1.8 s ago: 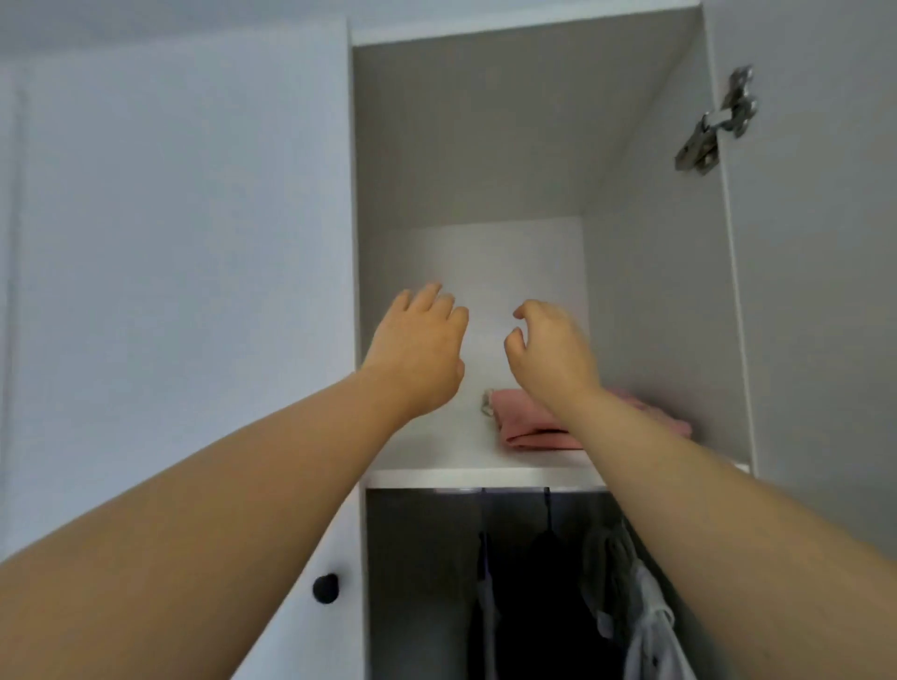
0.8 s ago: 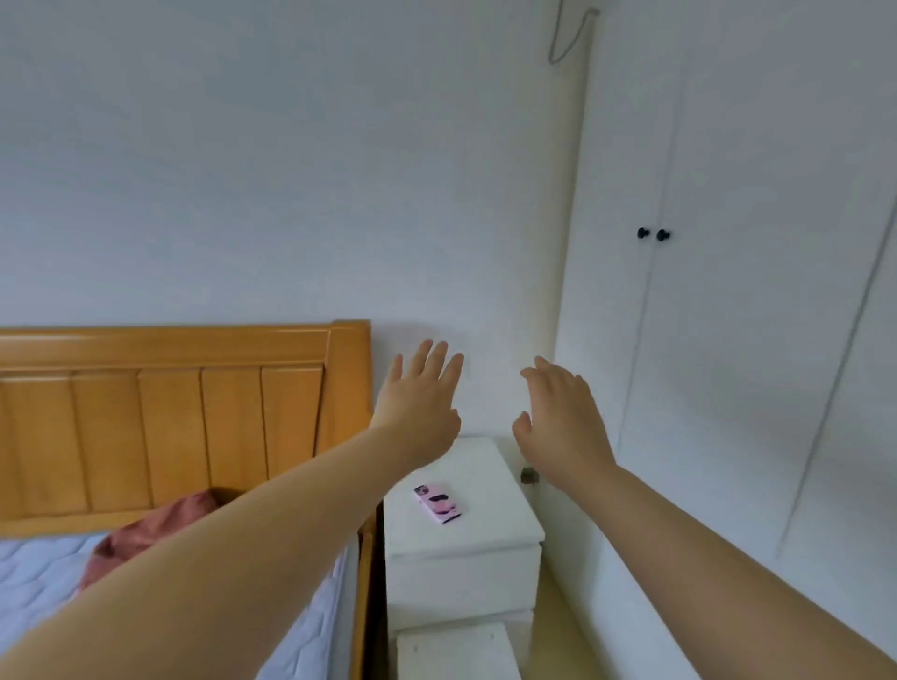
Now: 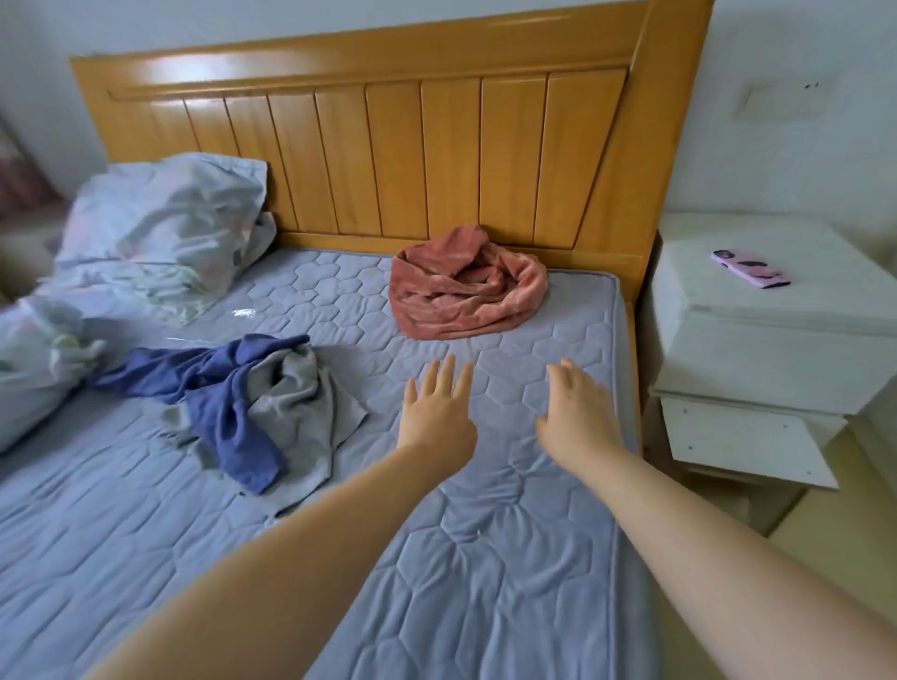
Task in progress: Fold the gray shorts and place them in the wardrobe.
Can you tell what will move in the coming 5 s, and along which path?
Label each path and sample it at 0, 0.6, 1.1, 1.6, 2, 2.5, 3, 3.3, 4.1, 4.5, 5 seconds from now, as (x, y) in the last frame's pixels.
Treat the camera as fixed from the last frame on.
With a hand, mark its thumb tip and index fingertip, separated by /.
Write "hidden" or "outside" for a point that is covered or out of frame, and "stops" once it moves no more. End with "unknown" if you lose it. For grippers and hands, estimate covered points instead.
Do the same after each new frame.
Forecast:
gray drawstring shorts: (294, 414) (294, 414) (344, 464) (368, 471) (428, 497) (454, 492) (503, 525) (512, 533) (509, 549) (530, 566) outside
left hand: (464, 416)/(464, 356) (314, 516)/(310, 490) (483, 560)/(495, 568) (445, 501)/(456, 506) (476, 503)/(477, 455) (502, 580)/(514, 576) (478, 494)/(470, 467) (491, 514)/(473, 502) (446, 560)/(458, 496) (549, 492)/(551, 484) outside
right hand: (542, 409)/(553, 361) (423, 491)/(432, 443) (573, 444)/(564, 447) (519, 487)/(516, 468) (578, 494)/(586, 492) (598, 496)/(595, 484) (565, 506)/(577, 495) (597, 535)/(602, 515) (581, 521)/(571, 497) (632, 526)/(627, 493) outside

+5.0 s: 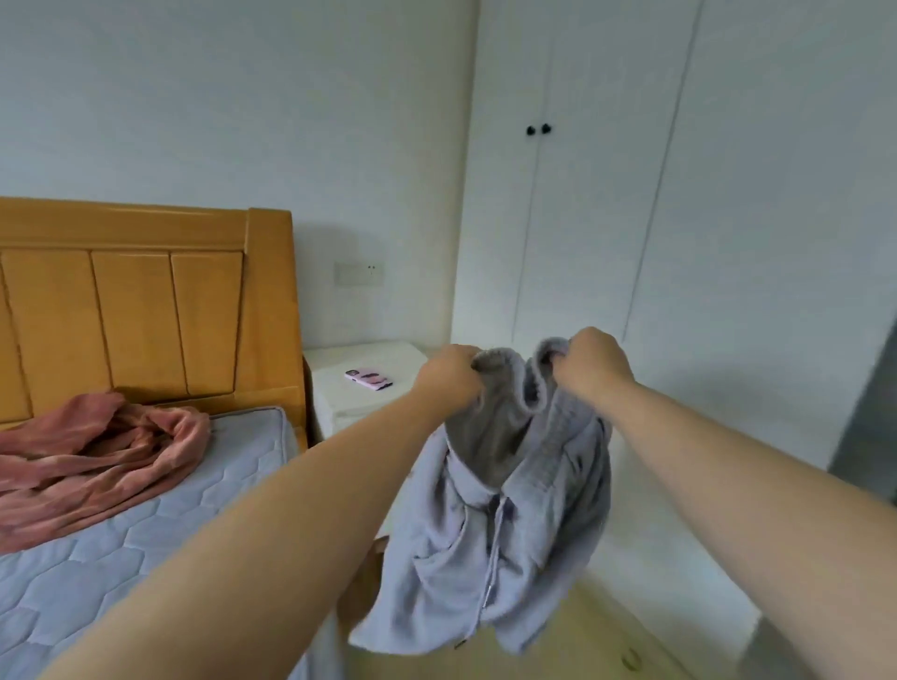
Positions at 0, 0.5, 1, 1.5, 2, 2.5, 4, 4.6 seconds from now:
gray drawstring shorts: (498, 498) (688, 524) (626, 554) (625, 562) (591, 604) (573, 526) (173, 484) (144, 584)
left hand: (463, 377)/(479, 378) (509, 331)/(523, 338) (465, 378)/(486, 388) (482, 420)/(479, 417) (470, 479)/(491, 463) (506, 410)/(498, 406) (53, 269)/(31, 284) outside
right hand: (561, 356)/(572, 370) (840, 337)/(819, 339) (817, 387)/(818, 394) (784, 440)/(775, 443) (742, 501)/(705, 478) (686, 383)/(687, 397) (341, 282)/(335, 289) (239, 381)/(246, 375)

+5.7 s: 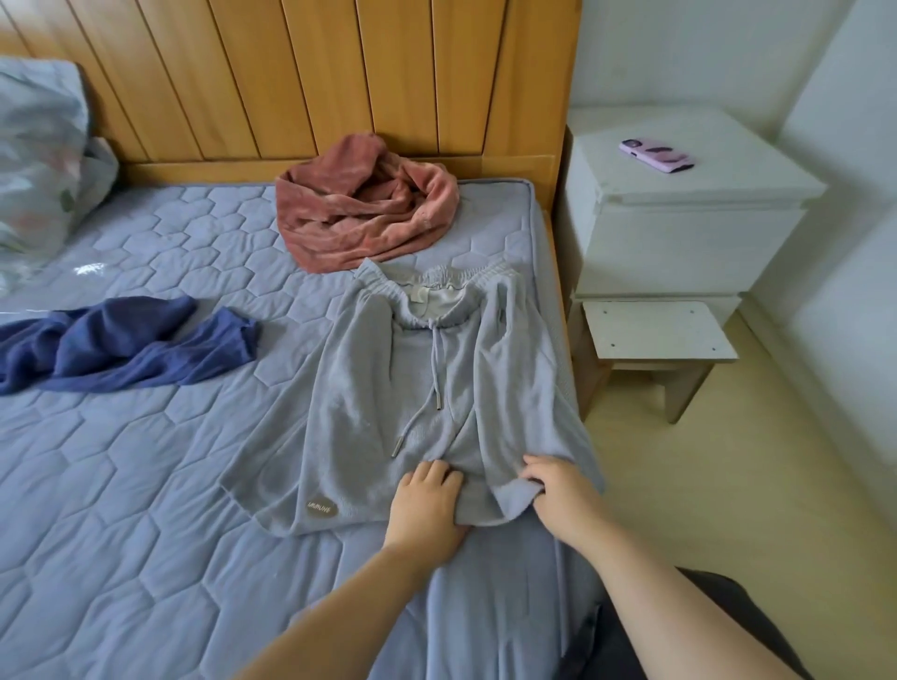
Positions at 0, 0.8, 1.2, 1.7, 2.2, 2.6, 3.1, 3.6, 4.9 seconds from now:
gray drawstring shorts: (421, 400) (430, 405) (445, 408) (437, 416) (436, 411) (435, 413) (425, 406) (403, 393) (434, 420)
left hand: (467, 527)/(458, 506) (414, 503)/(438, 485) (397, 486)/(420, 472) (429, 543)/(452, 513) (331, 542)/(326, 489) (295, 499)/(308, 495) (245, 443)/(262, 446) (192, 448)/(218, 424) (365, 379)/(363, 388)
right hand: (535, 483)/(514, 469) (598, 456)/(591, 446) (667, 488)/(655, 472) (658, 511)/(674, 510) (435, 517)/(440, 473) (357, 522)/(352, 489) (351, 451)/(375, 446) (455, 442)/(444, 423) (538, 465)/(534, 471)

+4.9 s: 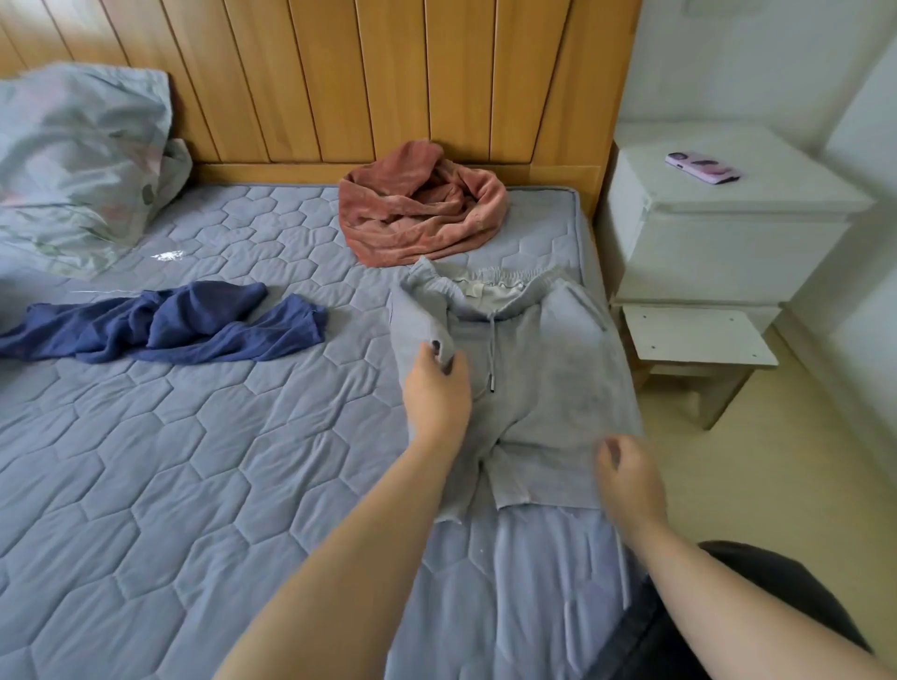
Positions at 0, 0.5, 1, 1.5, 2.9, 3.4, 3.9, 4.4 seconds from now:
gray drawstring shorts: (512, 393) (544, 389) (576, 375) (562, 394) (455, 425) (450, 284) (480, 414) (473, 413)
left hand: (450, 353)/(446, 361) (562, 502)/(560, 440) (540, 451)/(559, 436) (540, 447)/(512, 459) (442, 478)/(461, 495) (378, 233)/(390, 214) (421, 489)/(414, 475) (543, 460)/(541, 430)
right hand: (600, 443)/(594, 450) (636, 422)/(627, 445) (739, 403)/(721, 390) (658, 469)/(686, 467) (535, 364)/(548, 390) (581, 232)/(588, 239) (592, 468)/(615, 475) (591, 458)/(599, 458)

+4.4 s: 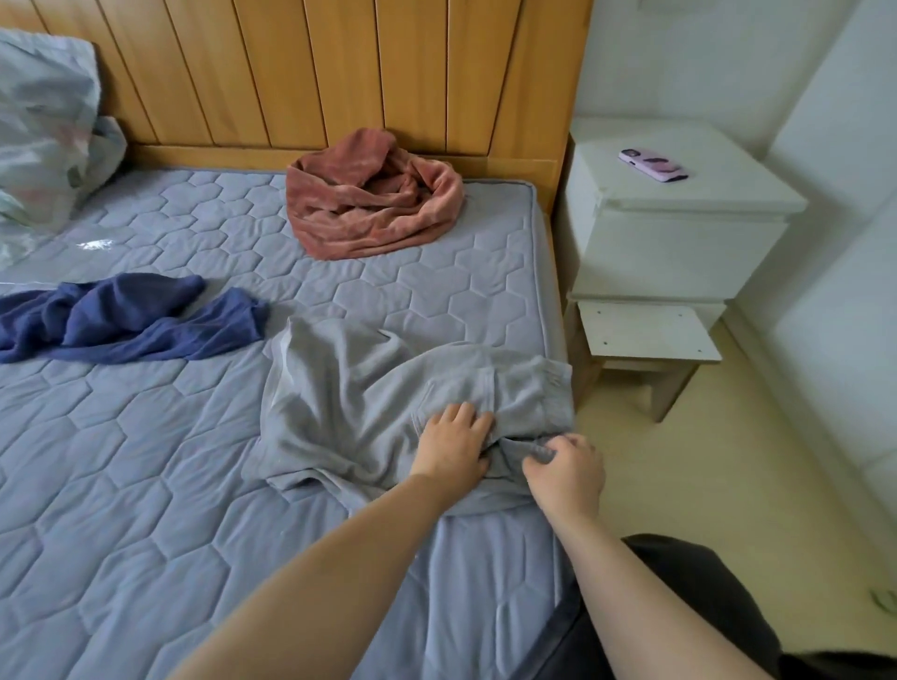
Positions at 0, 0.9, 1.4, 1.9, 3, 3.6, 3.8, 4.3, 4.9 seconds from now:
gray drawstring shorts: (413, 414) (433, 418) (427, 417) (414, 417) (414, 428) (410, 425) (406, 429) (410, 425) (488, 421)
left hand: (482, 460)/(482, 430) (448, 291)/(432, 316) (470, 307)/(447, 327) (516, 412)/(493, 420) (261, 479)/(266, 495) (184, 504)/(181, 508) (241, 457)/(239, 498) (273, 435)/(287, 437) (532, 497)/(554, 447)
right hand: (530, 457)/(539, 457) (561, 451)/(562, 455) (532, 389)/(534, 396) (535, 378)/(523, 389) (425, 477)/(426, 430) (382, 511)/(389, 452) (389, 523)/(380, 458) (409, 481)/(406, 461) (579, 391)/(568, 413)

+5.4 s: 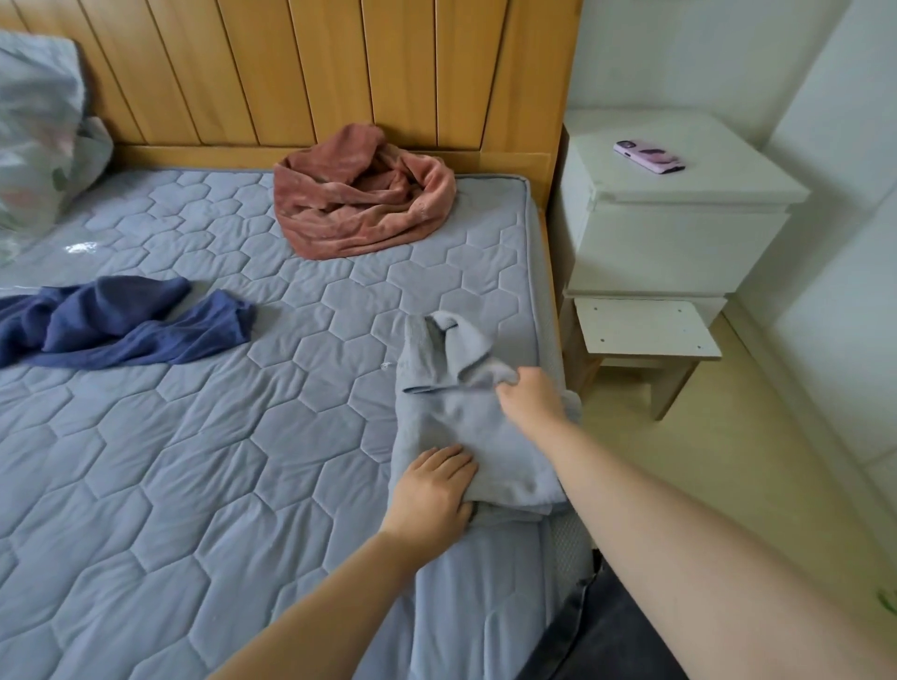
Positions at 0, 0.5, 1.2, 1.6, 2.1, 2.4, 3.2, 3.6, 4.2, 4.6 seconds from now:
gray drawstring shorts: (474, 421) (505, 432) (495, 447) (495, 321) (456, 412) (458, 411) (453, 420) (470, 442) stops
left hand: (466, 502)/(476, 476) (509, 474)/(500, 470) (473, 387)/(459, 399) (486, 290)/(492, 262) (408, 490)/(431, 471) (478, 471)/(456, 448) (449, 493)/(444, 456) (428, 524)/(435, 526) (409, 394)/(383, 411) (411, 399)/(411, 408)
right hand: (499, 380)/(506, 395) (565, 404)/(564, 419) (529, 430)/(532, 413) (540, 298)/(561, 226) (534, 511)/(509, 491) (524, 493)/(506, 468) (505, 418)/(497, 420) (542, 483)/(549, 474) (502, 409)/(520, 439) (499, 349)/(500, 334)

